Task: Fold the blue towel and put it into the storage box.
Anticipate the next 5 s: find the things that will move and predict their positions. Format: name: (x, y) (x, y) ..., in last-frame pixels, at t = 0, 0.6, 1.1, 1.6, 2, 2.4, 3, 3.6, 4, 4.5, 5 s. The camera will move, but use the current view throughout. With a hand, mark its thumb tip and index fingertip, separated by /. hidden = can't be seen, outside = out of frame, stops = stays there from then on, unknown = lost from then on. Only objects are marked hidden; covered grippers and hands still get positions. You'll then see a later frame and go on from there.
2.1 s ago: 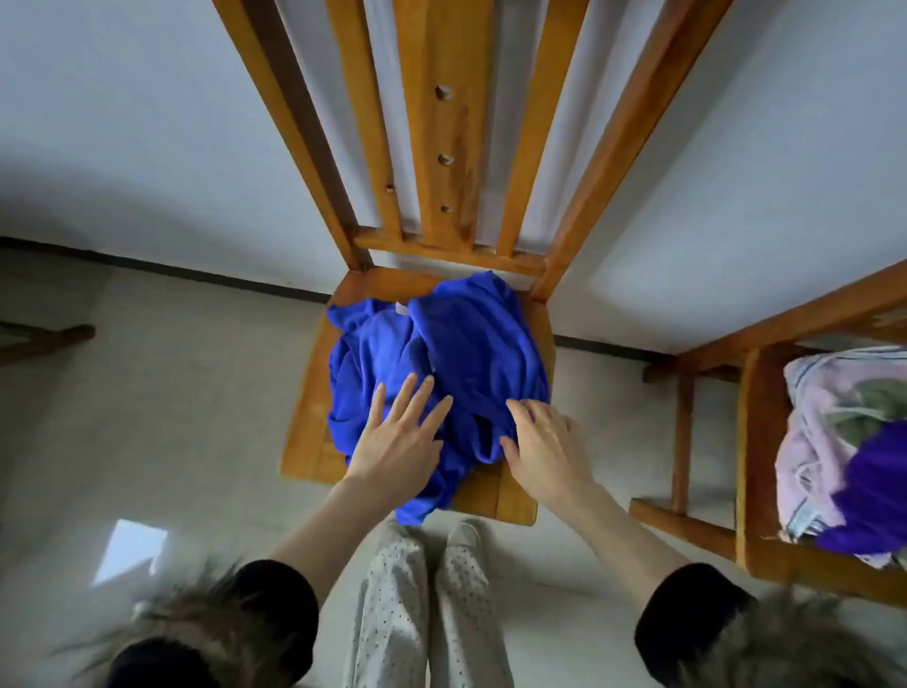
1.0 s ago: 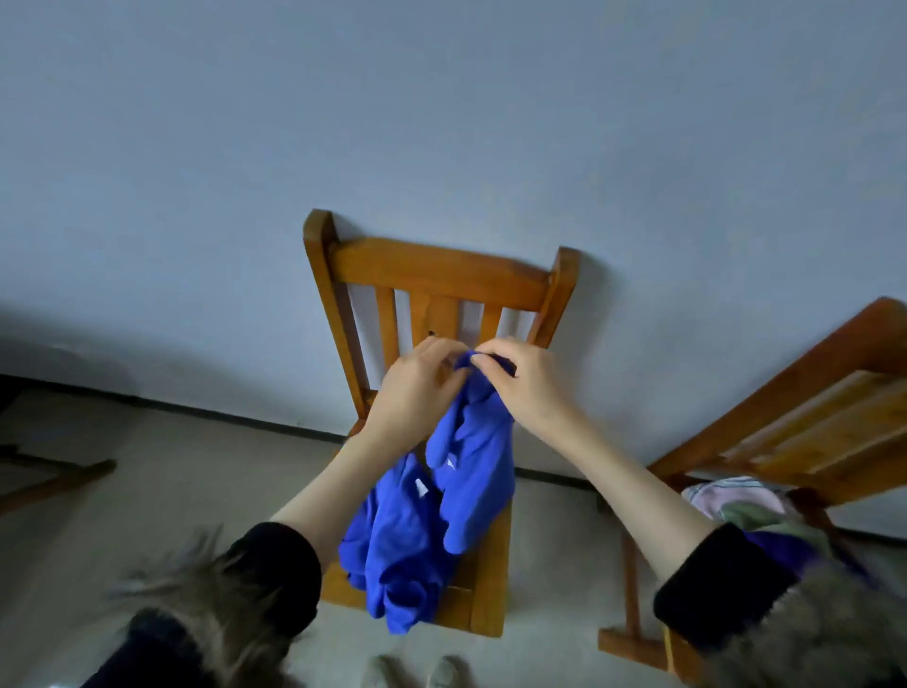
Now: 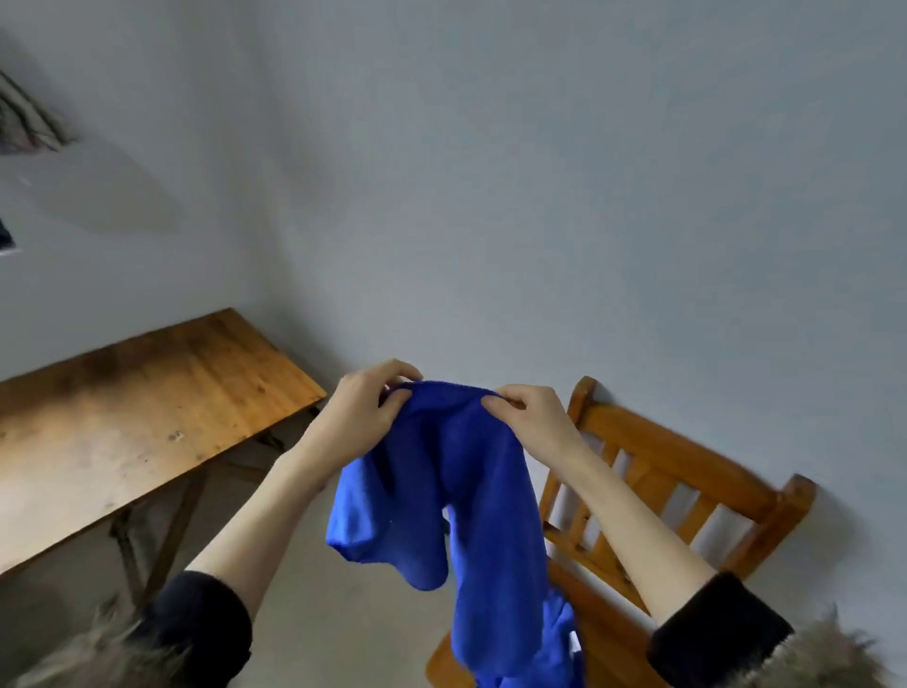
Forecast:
blue towel: (453, 489) (205, 500) (80, 456) (97, 404) (114, 388) (115, 401) (131, 423) (115, 425) (128, 427) stops
left hand: (404, 387)/(420, 377) (70, 389)/(85, 381) outside outside outside (0, 383)/(9, 383) (5, 464)/(10, 447) outside outside outside (30, 507)/outside
right hand: (483, 398)/(484, 424) (245, 435)/(264, 452) (176, 379)/(205, 393) (173, 325)/(188, 330) (171, 315)/(185, 320) (162, 318)/(177, 324) (115, 410)/(117, 397) (104, 439)/(107, 411) (105, 439)/(108, 412) (96, 451)/(99, 423) (99, 459)/(109, 433)

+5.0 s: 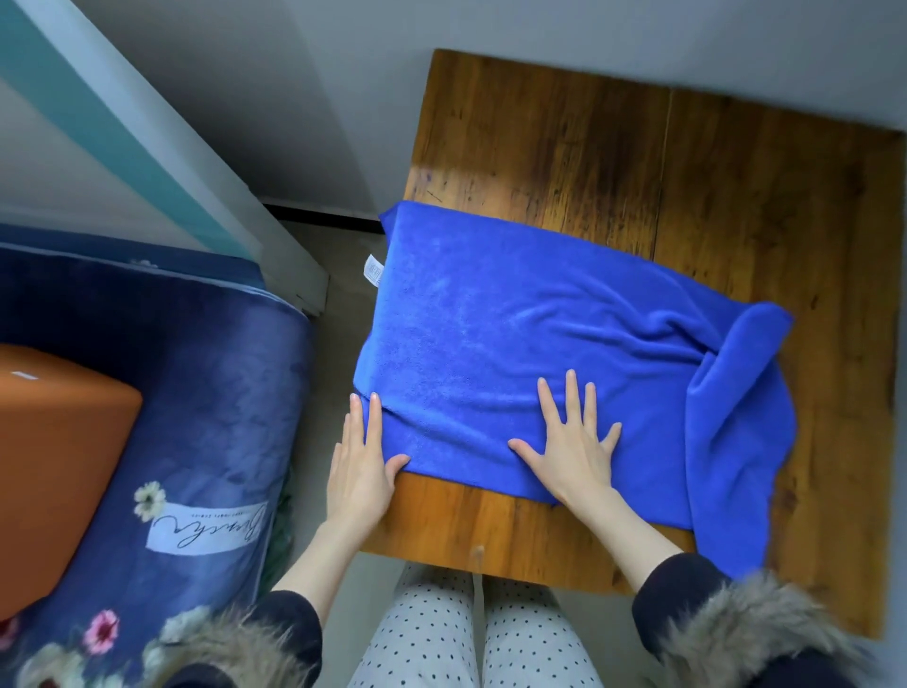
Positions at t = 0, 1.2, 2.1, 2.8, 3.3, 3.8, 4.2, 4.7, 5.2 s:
blue towel: (567, 369) (564, 376) (607, 391) (647, 393) (680, 396) (749, 417) (808, 435) (778, 436) (695, 441)
left hand: (406, 449)/(367, 392) (461, 436)/(464, 395) (663, 426)/(649, 384) (719, 425)/(730, 384) (804, 414)/(858, 396) (879, 428)/(880, 415) outside (894, 256)/(893, 254) (762, 194)/(783, 197)
right hand: (509, 437)/(544, 376) (577, 446)/(597, 405) (808, 394)/(808, 392) (867, 422)/(868, 419) (871, 486)/(864, 490) outside outside outside outside

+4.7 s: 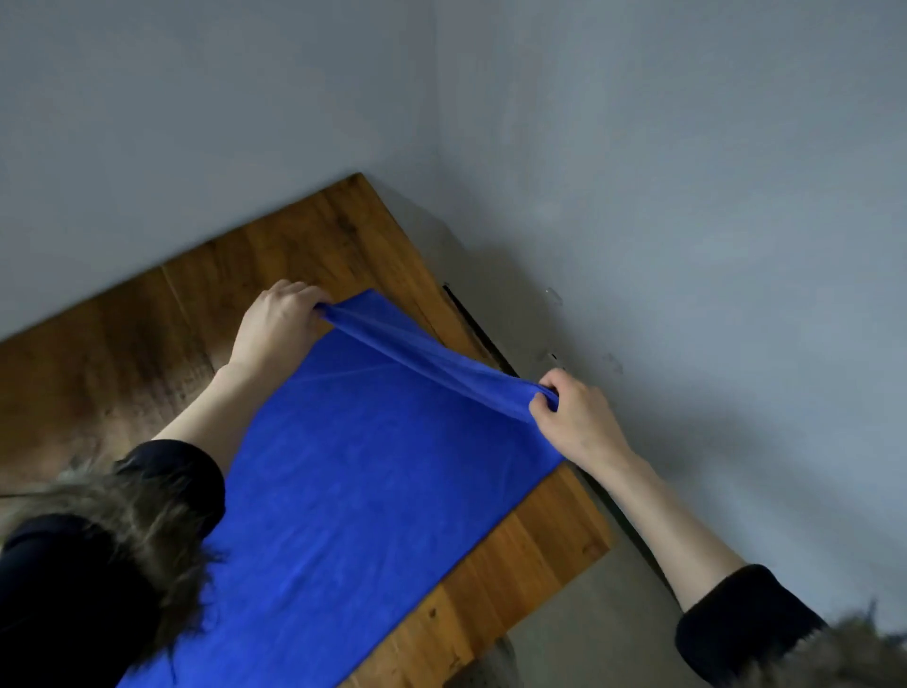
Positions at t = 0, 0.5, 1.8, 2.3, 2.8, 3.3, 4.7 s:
blue towel: (333, 504) (164, 633) (231, 543) (257, 460) (244, 465) (239, 472) (241, 479)
left hand: (314, 304)/(324, 297) (41, 408)/(79, 388) (172, 587)/(165, 533) (198, 554)/(181, 520) (157, 646)/(155, 628) (142, 618)/(139, 617) (141, 669)/(141, 652)
right hand: (536, 392)/(540, 401) (336, 524)/(327, 534) (281, 602)/(305, 502) (325, 465)/(301, 382) (345, 563)/(351, 530) (382, 524)/(374, 509) (400, 600)/(395, 582)

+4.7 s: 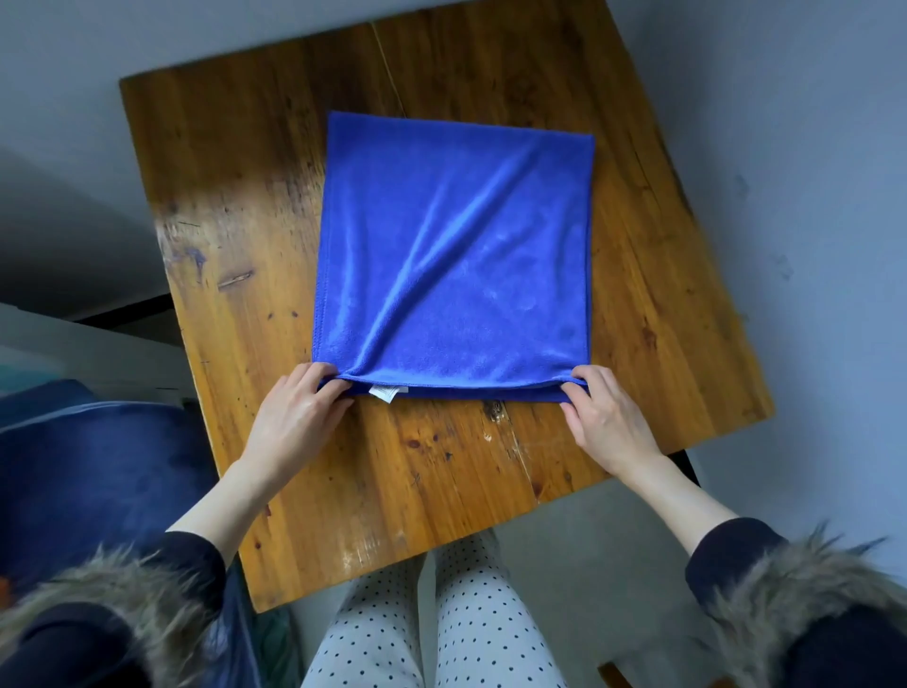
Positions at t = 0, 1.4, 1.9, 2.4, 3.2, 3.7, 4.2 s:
blue towel: (453, 258) (325, 267) (308, 201) (326, 175) (283, 105) outside (398, 410)
left hand: (339, 401)/(339, 388) outside outside outside outside outside (209, 449)/(230, 453)
right hand: (575, 408)/(575, 390) (668, 110)/(634, 121) outside outside outside outside (578, 351)/(562, 358)

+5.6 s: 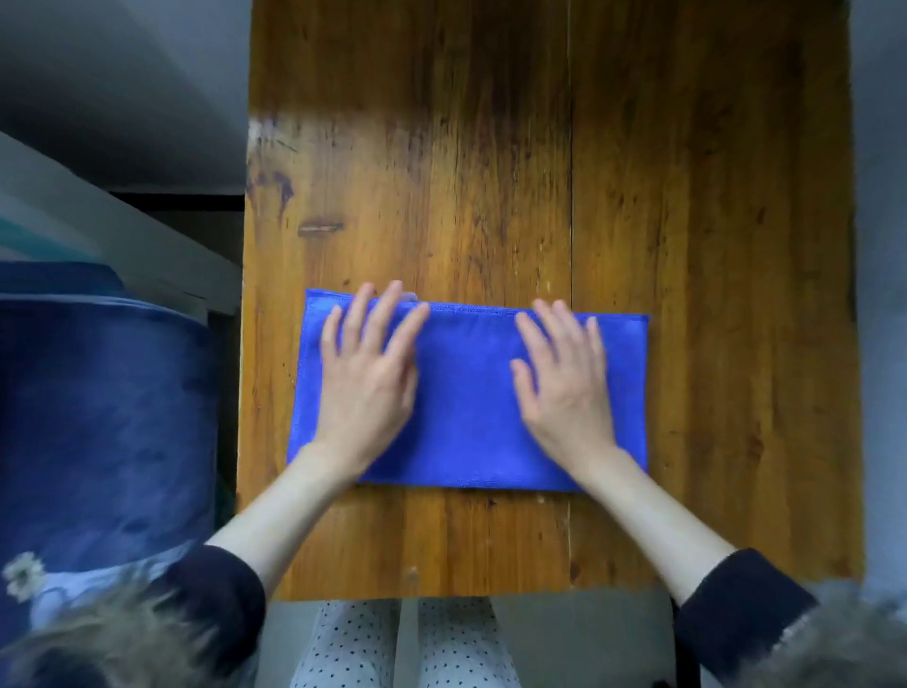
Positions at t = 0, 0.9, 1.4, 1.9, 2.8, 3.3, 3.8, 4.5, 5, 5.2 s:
blue towel: (471, 394) (473, 395) (478, 393) (450, 304) (535, 311) (551, 313) (540, 306) stops
left hand: (399, 355)/(416, 309) (339, 397)/(337, 361) (320, 384)/(301, 385) (298, 283)/(293, 280) (577, 302)/(569, 276) (601, 308)/(597, 293) (527, 339)/(517, 287) (538, 281)/(520, 221) (504, 326)/(509, 286) (477, 288)/(458, 245)
right hand: (522, 356)/(527, 317) (552, 393)/(566, 349) (440, 421)/(449, 368) (414, 325)/(423, 269) (615, 374)/(606, 347) (626, 351)/(605, 344) (604, 336)/(598, 362) (564, 280)/(581, 231) (565, 338)/(571, 291) (612, 323)/(626, 296)

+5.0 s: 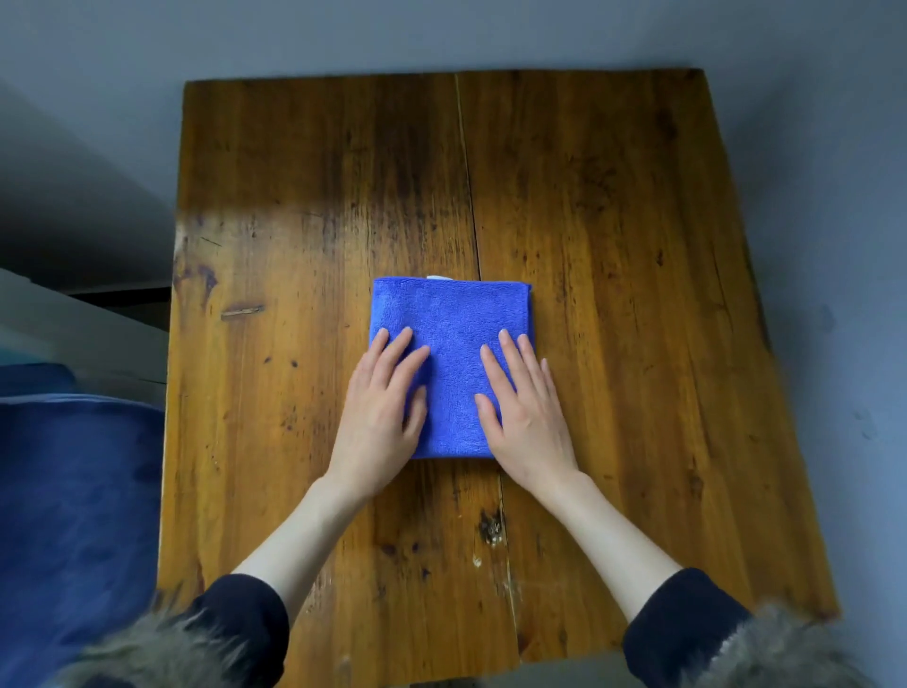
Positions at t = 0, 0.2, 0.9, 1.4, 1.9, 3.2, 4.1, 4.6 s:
blue towel: (451, 367) (451, 369) (451, 383) (307, 522) outside outside outside outside
left hand: (418, 387)/(421, 348) (387, 353)/(367, 315) (398, 371)/(383, 350) (232, 535)/(218, 506) outside outside outside outside
right hand: (482, 393)/(484, 347) (522, 373)/(536, 346) (499, 380)/(519, 372) (385, 501)/(380, 459) outside outside outside outside

